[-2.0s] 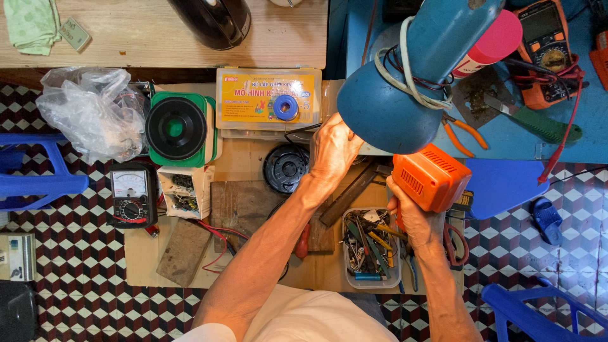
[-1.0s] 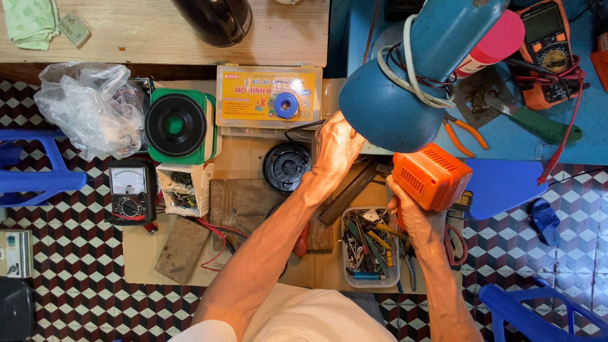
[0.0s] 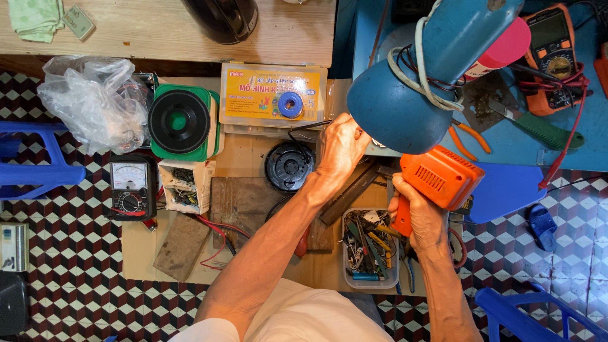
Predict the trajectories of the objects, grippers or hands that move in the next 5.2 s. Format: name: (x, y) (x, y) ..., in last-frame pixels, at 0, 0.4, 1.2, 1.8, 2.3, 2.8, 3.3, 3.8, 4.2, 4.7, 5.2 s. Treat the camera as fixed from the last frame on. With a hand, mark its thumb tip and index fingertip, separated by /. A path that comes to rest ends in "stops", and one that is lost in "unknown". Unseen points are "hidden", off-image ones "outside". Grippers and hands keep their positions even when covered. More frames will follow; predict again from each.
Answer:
orange soldering gun: (437, 179) (436, 178) (437, 177) (437, 179) (433, 179) (433, 179) (431, 179) (432, 180) (428, 179) (427, 180) (472, 211)
left hand: (373, 130)/(369, 126) (375, 129)/(369, 125) (369, 135)/(358, 138) (383, 148)/(380, 122) (384, 148)/(377, 121) (382, 146)/(379, 113) (383, 145)/(379, 118) stops
right hand: (398, 178)/(399, 177) (397, 178)/(398, 177) (397, 178)/(400, 177) (399, 180)/(399, 178) (397, 181)/(396, 179) (397, 181)/(396, 178) (397, 180)/(396, 179) (399, 180)/(401, 173) (396, 182)/(397, 177) (395, 180)/(397, 177) (435, 200)/(443, 190)

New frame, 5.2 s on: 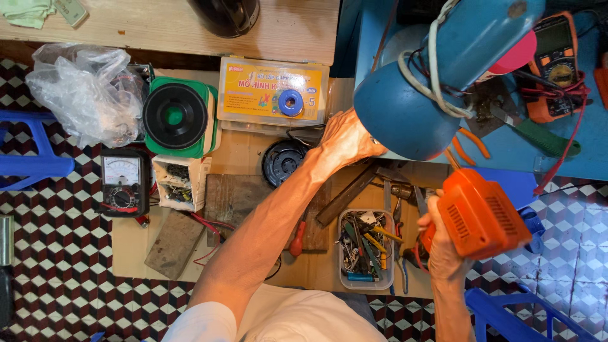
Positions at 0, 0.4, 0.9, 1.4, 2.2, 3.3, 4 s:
orange soldering gun: (478, 217) outside outside outside stops
left hand: (382, 146)/(378, 123) (384, 142)/(382, 117) (393, 137)/(388, 110) (392, 146)/(383, 122) (392, 147)/(379, 127) (394, 147)/(380, 123) (378, 163)/(377, 136)
right hand: (434, 203)/(441, 194) (551, 208)/(579, 222) (593, 162)/outside (395, 225)/(427, 207) (367, 226)/(394, 206) (366, 234)/(390, 212) (366, 235)/(390, 212)

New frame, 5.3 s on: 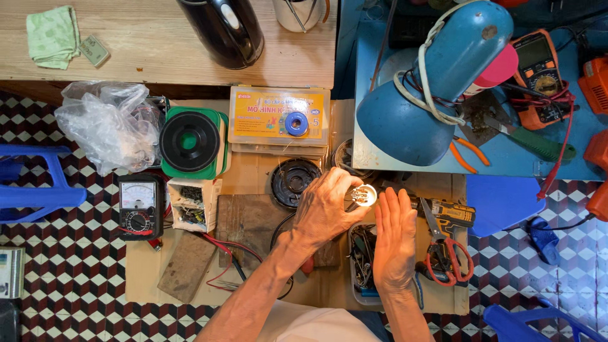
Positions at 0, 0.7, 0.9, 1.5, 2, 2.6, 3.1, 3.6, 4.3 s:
white round kettle connector with cord: (364, 196) (382, 234) (334, 185) (340, 147) (344, 145) (353, 158) (361, 169) (363, 168) hidden
left hand: (366, 204)/(357, 183) (383, 258)/(367, 216) (332, 203)/(331, 181) (325, 142)/(344, 152) (334, 135)/(350, 154) (337, 131)/(349, 153) (356, 169)/(350, 167) (362, 174)/(357, 163) (351, 161)/(353, 172)
right hand: (417, 214)/(401, 189) (318, 247)/(316, 234) (310, 251)/(303, 234) (335, 224)/(339, 216) (348, 213)/(352, 208) (343, 207)/(347, 205) (342, 207)/(346, 207) (337, 216)/(341, 216) (390, 174)/(387, 163)

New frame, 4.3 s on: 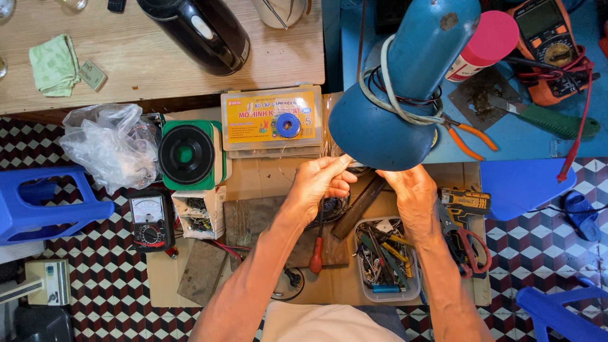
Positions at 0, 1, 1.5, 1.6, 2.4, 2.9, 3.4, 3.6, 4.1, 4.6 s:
left hand: (345, 156)/(350, 166) (360, 161)/(361, 173) (364, 160)/(363, 175) (365, 161)/(364, 175) (362, 167)/(366, 171) (361, 173)/(367, 175) (363, 177)/(365, 179) stops
right hand: (386, 167)/(384, 154) (393, 160)/(393, 162) (390, 161)/(389, 160) (388, 160)/(388, 159) (389, 163)/(394, 144) (399, 156)/(390, 152) (394, 158)/(388, 154) stops

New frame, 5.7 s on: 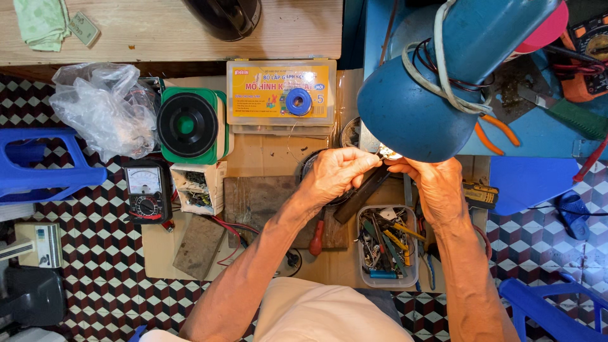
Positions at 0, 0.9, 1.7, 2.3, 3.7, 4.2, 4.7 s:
white round kettle connector with cord: (389, 152) (390, 167) (390, 168) (377, 189) (242, 218) outside outside
black round kettle base: (316, 173) (316, 173) (316, 173) (316, 173) (316, 163) (308, 170) (295, 194)
left hand: (372, 159)/(377, 166) (366, 174)/(368, 180) (365, 177)/(366, 180) (349, 201)/(353, 195) (247, 262)/(241, 248) outside outside
right hand: (406, 149)/(399, 141) (381, 185)/(386, 153) (381, 185)/(384, 153) (368, 205)/(374, 167) (334, 176)/(334, 176) (330, 210)/(327, 203) (321, 243)/(314, 227)

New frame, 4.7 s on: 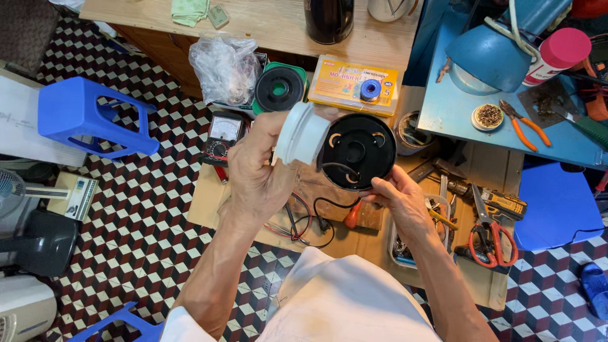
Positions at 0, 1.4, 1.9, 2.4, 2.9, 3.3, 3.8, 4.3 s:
white round kettle connector with cord: (301, 135) (309, 137) (339, 111) (364, 130) (385, 141) (363, 135) (370, 126) (387, 124)
black round kettle base: (356, 151) (404, 128) (407, 123) (417, 155) (418, 165) (408, 151) (412, 141) (428, 134)
left hand: (303, 135)/(307, 116) (351, 135)/(369, 129) (348, 123)/(366, 127) (390, 160)/(394, 153) (395, 177)/(401, 168) (382, 163)/(385, 155) (389, 160)/(391, 148) (393, 164)/(397, 153)
right hand: (376, 179)/(370, 171) (419, 168)/(404, 163) (399, 174)/(397, 165) (400, 192)/(397, 177) (448, 194)/(439, 189) (467, 160)/(458, 159) (451, 154)/(447, 153) (381, 121)/(397, 107)

